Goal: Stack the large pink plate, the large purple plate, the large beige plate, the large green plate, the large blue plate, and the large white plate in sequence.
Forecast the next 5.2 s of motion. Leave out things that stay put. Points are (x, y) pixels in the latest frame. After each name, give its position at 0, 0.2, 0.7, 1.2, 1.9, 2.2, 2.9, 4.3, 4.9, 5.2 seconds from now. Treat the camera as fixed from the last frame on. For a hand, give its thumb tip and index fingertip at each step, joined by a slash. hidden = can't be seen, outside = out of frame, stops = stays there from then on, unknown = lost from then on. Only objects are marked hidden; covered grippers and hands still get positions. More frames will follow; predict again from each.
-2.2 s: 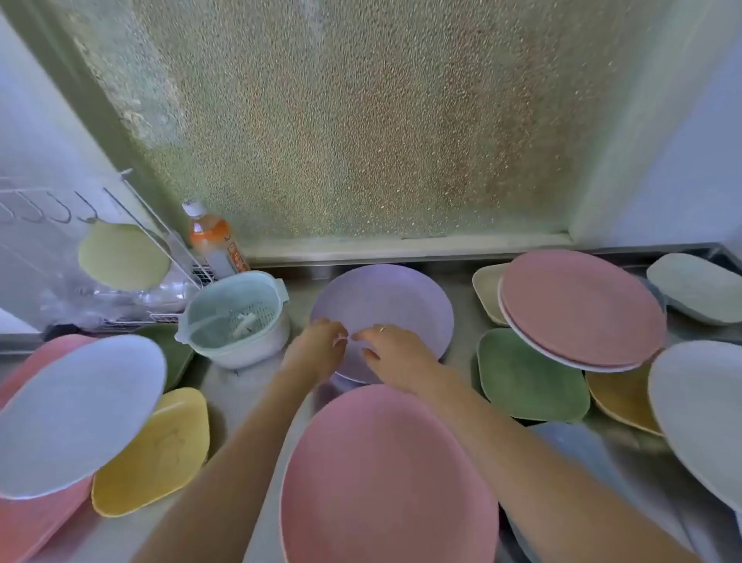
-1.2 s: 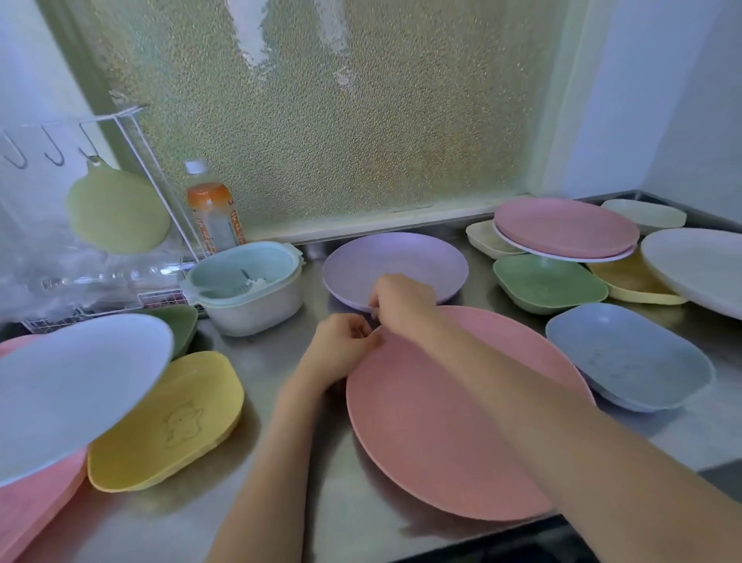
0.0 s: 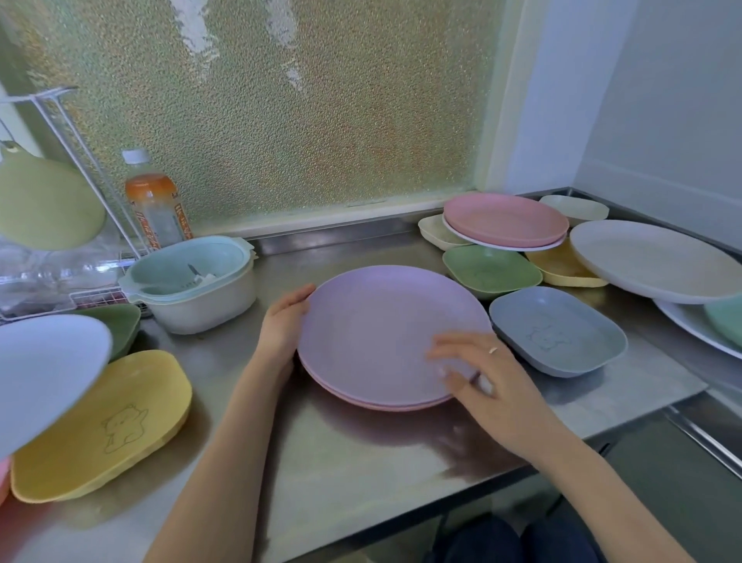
large purple round plate: (394, 334) (392, 334) (394, 327) (399, 387) stops
medium pink round plate: (504, 218) (504, 218) (504, 218) (504, 216) (479, 211) (425, 240) (400, 316) (393, 374) stops
large beige round plate: (655, 260) (655, 260) (655, 260) (655, 260) (655, 260) (655, 260) (655, 260) (615, 233) (413, 307) (415, 317)
left hand: (319, 307)/(316, 290) (315, 322)/(338, 296) (323, 307)/(336, 291) (323, 306)/(325, 279) (314, 311)/(322, 269) (310, 315)/(323, 272) (324, 306)/(327, 278) (336, 314)/(344, 282) (328, 277)/(357, 288) (341, 301)/(356, 288)
right hand: (438, 364)/(423, 357) (467, 342)/(471, 299) (465, 326)/(467, 287) (488, 248)/(486, 239) (489, 230)/(479, 224) (441, 290)/(436, 295) (410, 366)/(399, 371) (598, 274)/(573, 254) (435, 372)/(404, 354) (410, 368)/(390, 359)

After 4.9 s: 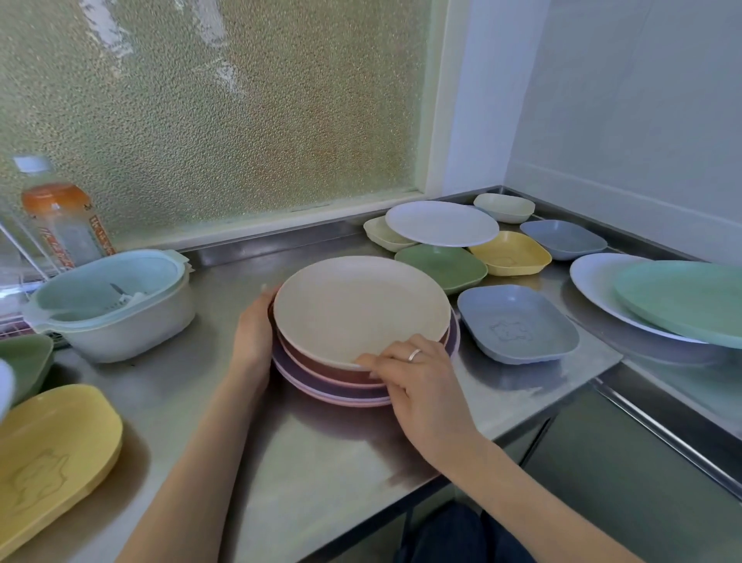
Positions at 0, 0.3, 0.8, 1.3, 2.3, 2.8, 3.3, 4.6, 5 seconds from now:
large beige round plate: (362, 310) (364, 320) (357, 320) (348, 318) (348, 318) hidden hidden hidden hidden
large green round plate: (686, 301) (686, 301) (686, 301) (686, 301) (514, 253) (363, 314) (360, 314) (287, 332) (295, 328)
large white round plate: (6, 385) (6, 385) (6, 385) (6, 385) (6, 385) (6, 385) (6, 385) (6, 385) outside
left hand: (273, 286)/(304, 295) (288, 309)/(303, 295) (282, 310)/(301, 296) (448, 263)/(462, 240) (424, 245)/(426, 250) (270, 325)/(282, 317) (279, 316)/(299, 291) (150, 350)/(162, 334) outside
right hand: (388, 373)/(356, 358) (363, 372)/(342, 365) (410, 322)/(434, 295) (544, 299)/(558, 271) (525, 305)/(495, 290) (395, 373)/(368, 362) (414, 309)/(430, 280) (360, 326)/(372, 286) (274, 348)/(260, 296)

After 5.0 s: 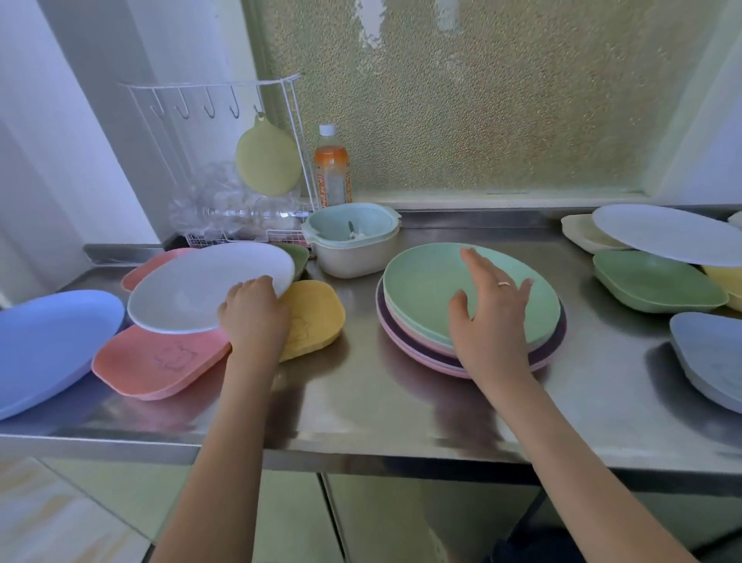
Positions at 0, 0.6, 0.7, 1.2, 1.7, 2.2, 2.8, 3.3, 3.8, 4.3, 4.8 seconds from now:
large white round plate: (209, 286) (247, 247) (290, 240) (464, 274) (345, 254) (258, 283) (248, 298) (260, 296) (263, 296) (224, 305) (224, 305)
large blue round plate: (49, 346) (49, 346) (49, 346) (49, 346) (49, 346) (49, 346) (49, 346) outside outside (263, 250) (470, 275)
left hand: (268, 308)/(274, 294) (265, 281)/(286, 259) (304, 280)/(329, 253) (442, 316)/(472, 311) (334, 310)/(364, 290) (260, 332)/(284, 317) (164, 336)/(170, 326) (73, 390)/(44, 386) outside (288, 303)/(278, 295) (430, 324)/(429, 316)
right hand: (464, 296)/(465, 251) (480, 294)/(470, 255) (485, 287)/(476, 254) (551, 279)/(557, 264) (459, 282)/(471, 237) (324, 322)/(292, 292) (271, 326)/(265, 325) (197, 360)/(188, 356) (182, 356)/(170, 344) (379, 237)/(403, 200) (530, 317)/(536, 263)

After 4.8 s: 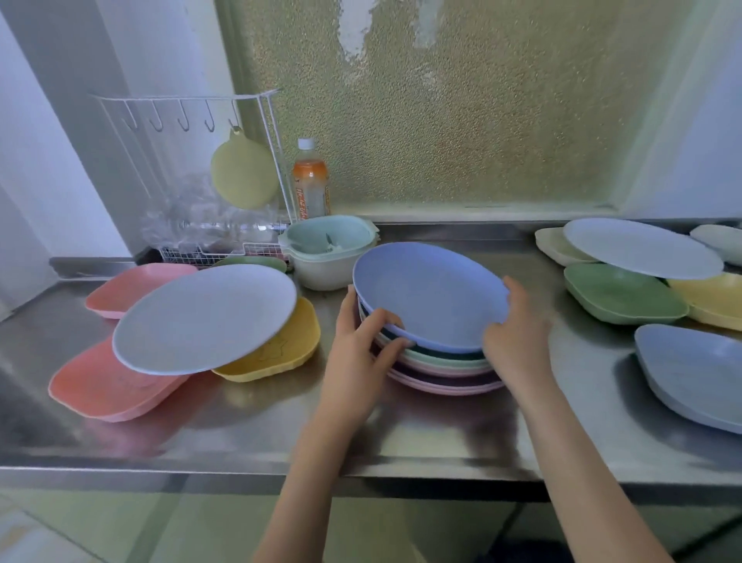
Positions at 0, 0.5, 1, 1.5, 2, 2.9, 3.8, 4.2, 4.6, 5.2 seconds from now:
large blue round plate: (431, 295) (449, 300) (468, 296) (552, 287) (520, 312) (520, 312) (520, 312) (520, 312) (520, 312) hidden
large white round plate: (641, 247) (641, 247) (641, 247) (641, 247) (639, 241) (543, 292) (530, 301) stops
large white round plate: hidden hidden hidden outside outside outside outside outside outside (557, 274)
left hand: (403, 339)/(401, 331) (372, 276)/(363, 258) (377, 288)/(389, 267) (450, 283)/(460, 262) (452, 285)/(464, 262) (452, 257)/(475, 262) (639, 300)/(660, 277) outside outside (484, 264)/(473, 245)
right hand: (501, 331)/(507, 277) (513, 319)/(535, 276) (543, 311)/(547, 274) (612, 300)/(605, 288) (632, 280)/(621, 258) (596, 344)/(561, 329) outside outside outside (584, 328)/(551, 306)

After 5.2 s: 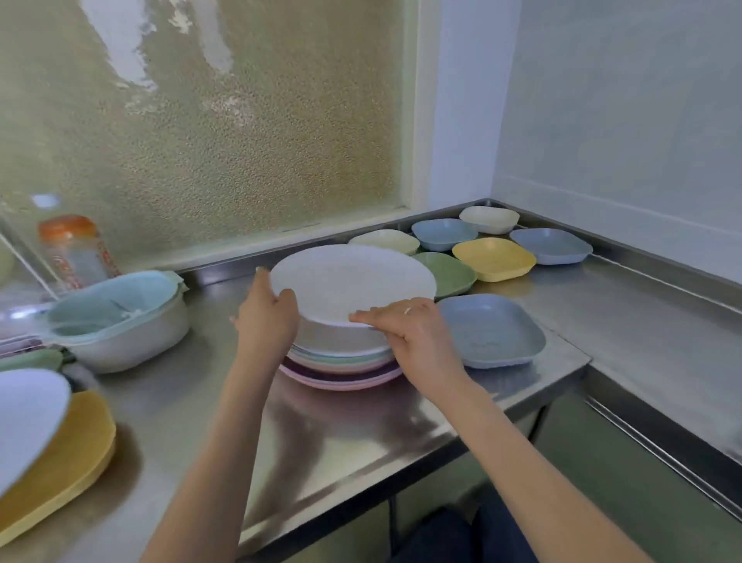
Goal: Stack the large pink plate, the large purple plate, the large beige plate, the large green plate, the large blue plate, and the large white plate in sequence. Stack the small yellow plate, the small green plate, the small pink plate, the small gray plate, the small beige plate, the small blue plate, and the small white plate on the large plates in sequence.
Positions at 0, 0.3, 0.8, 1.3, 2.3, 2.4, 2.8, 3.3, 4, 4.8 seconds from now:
large white round plate: (26, 418) (26, 418) (26, 418) (26, 418) outside outside (163, 299) (228, 324) (229, 331) (192, 387)
large white round plate: (352, 283) (348, 303) (348, 305) (267, 329) (88, 403) (88, 403) (88, 403) hidden hidden hidden
small yellow square plate: (64, 464) (64, 464) (64, 464) (64, 464) (64, 464) (64, 464) (64, 464) (64, 464) (64, 464) (9, 465)
left hand: (285, 292)/(277, 274) (277, 318)/(262, 291) (278, 317)/(282, 296) (191, 344)/(209, 327) outside outside (174, 365)/(203, 341) (248, 373)/(265, 356) (161, 356)/(152, 318) (58, 505)/(81, 496)
right hand: (385, 324)/(353, 313) (363, 350)/(343, 337) (410, 272)/(416, 278) (358, 289)/(352, 292) (25, 484)/outside (18, 455)/outside (238, 331)/(227, 331) (289, 353)/(271, 347) (322, 306)/(317, 284) (121, 479)/(50, 461)

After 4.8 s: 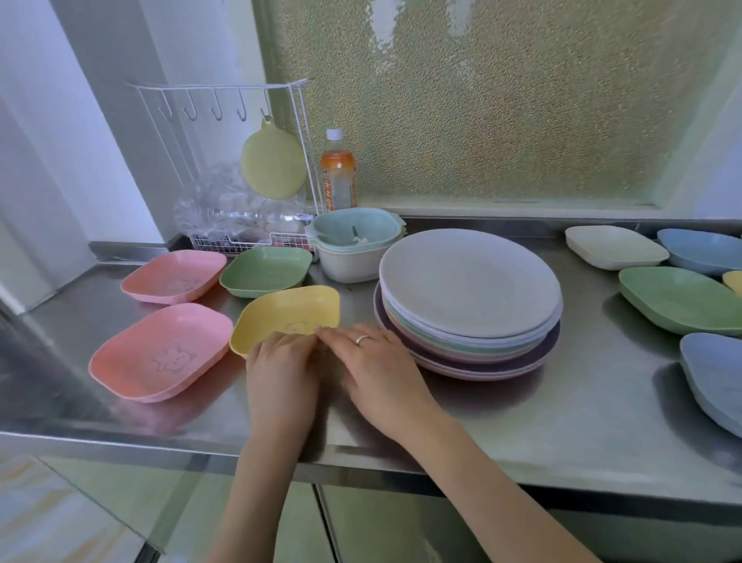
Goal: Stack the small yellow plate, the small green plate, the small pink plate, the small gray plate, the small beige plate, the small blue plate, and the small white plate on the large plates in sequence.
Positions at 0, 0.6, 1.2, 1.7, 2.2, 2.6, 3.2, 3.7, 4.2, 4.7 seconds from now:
small yellow square plate: (286, 319) (504, 267) (509, 274) stops
small green square plate: (267, 270) (267, 270) (267, 270) (275, 272) (294, 229) (488, 246) (481, 265) (473, 260) (470, 263) (466, 264)
left hand: (311, 360)/(321, 361) (411, 266)/(412, 256) (340, 295)/(332, 279) (294, 297)/(290, 295) (312, 235)/(320, 236) (445, 280)/(449, 280) (440, 282)/(437, 288) (452, 280)/(490, 268) (462, 288)/(469, 294) (316, 307)/(307, 286)
right hand: (350, 363)/(315, 328) (462, 293)/(461, 285) (536, 284)/(547, 251) (558, 301)/(569, 281) stops

